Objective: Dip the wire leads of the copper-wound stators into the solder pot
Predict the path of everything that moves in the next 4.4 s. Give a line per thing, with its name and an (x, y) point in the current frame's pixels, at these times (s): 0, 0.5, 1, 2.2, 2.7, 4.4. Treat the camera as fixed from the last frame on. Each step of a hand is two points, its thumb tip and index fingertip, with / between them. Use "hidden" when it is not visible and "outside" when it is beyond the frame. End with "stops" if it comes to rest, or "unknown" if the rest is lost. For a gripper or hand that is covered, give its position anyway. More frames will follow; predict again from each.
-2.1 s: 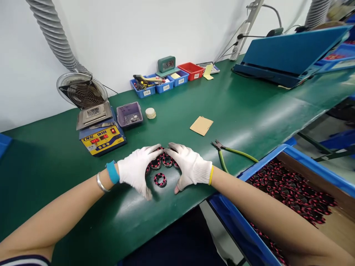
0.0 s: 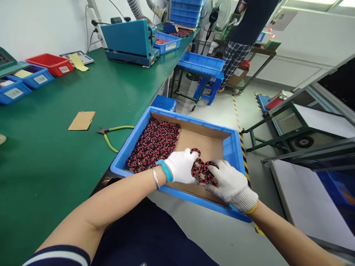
bunch of red-tipped stators: (204, 170) (191, 178) (184, 176) (168, 169) stops
red-tipped stator: hidden hidden hidden (193, 151) (188, 142) (183, 139)
left hand: (200, 181)/(196, 155) (187, 180)/(187, 169) (183, 166)/(190, 159) (147, 162)/(149, 158) (148, 161)/(148, 159) (150, 161)/(147, 160)
right hand: (202, 182)/(205, 167) (196, 193)/(196, 178) (189, 188)/(195, 176) (191, 161)/(192, 154) (188, 140)/(188, 138) (198, 161)/(194, 148)

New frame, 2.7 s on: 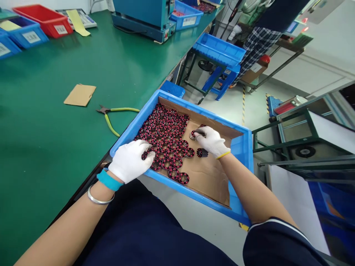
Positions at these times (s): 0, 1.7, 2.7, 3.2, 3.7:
red-tipped stator: (202, 153) (203, 156) (197, 125) hidden hidden
red-tipped stator: (190, 153) (190, 153) (190, 153) (192, 151) (199, 125)
right hand: (196, 132)/(195, 130) (203, 156)/(200, 142) (198, 131)/(196, 121) (191, 158)/(192, 151) (200, 133)/(200, 127)

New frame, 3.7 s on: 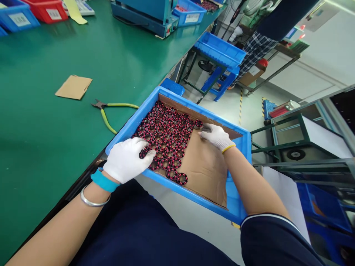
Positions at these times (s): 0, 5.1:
right hand: (198, 133)/(199, 127) outside

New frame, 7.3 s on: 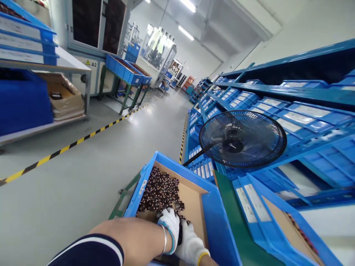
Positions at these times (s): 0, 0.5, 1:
left hand: (172, 225)/(175, 217) (167, 243)/(176, 220) (175, 255)/(176, 219)
right hand: (172, 251)/(174, 219) (170, 249)/(167, 221) (183, 258)/(177, 223)

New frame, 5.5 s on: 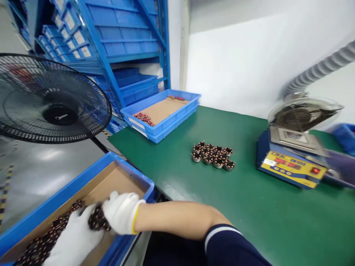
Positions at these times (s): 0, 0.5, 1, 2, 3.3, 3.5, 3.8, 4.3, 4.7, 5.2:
bunch of copper-wound stators: (98, 217) (216, 167) (165, 210) stops
bunch of copper-wound stators: hidden (67, 247) (67, 247) (67, 247) (74, 246) (75, 247) (75, 249) (71, 249) (72, 250) (75, 247)
left hand: (99, 221)/(103, 205) (208, 177)/(206, 160) (122, 256)/(106, 245) outside/(64, 260) (80, 263)/(53, 246) outside/(53, 251) outside/(54, 252) outside/(52, 255) (79, 261)/(54, 255) (79, 262)/(58, 255)
right hand: (113, 220)/(112, 208) (214, 180)/(215, 163) (166, 224)/(158, 208) (128, 240)/(122, 221) (82, 251)/(71, 236) (81, 251)/(75, 237) (79, 254)/(75, 235) (78, 254)/(79, 236) (77, 255)/(79, 236) (81, 251)/(81, 234)

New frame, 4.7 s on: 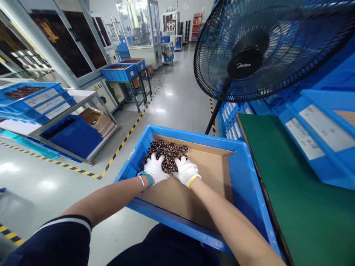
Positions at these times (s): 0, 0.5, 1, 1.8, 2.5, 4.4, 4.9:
bunch of copper-wound stators: (169, 163) (170, 164) (178, 167) (179, 169) (251, 184) hidden hidden
left hand: (170, 175)/(164, 156) (170, 176)/(165, 158) (177, 182)/(172, 161) (176, 182)/(174, 162) (240, 198)/(240, 162) (145, 199)/(148, 172) (142, 178)/(146, 173)
right hand: (171, 171)/(176, 162) (174, 172)/(177, 162) (180, 177)/(184, 166) (181, 178)/(186, 168) (243, 198)/(265, 185) (252, 243)/(251, 216) (161, 194)/(157, 192)

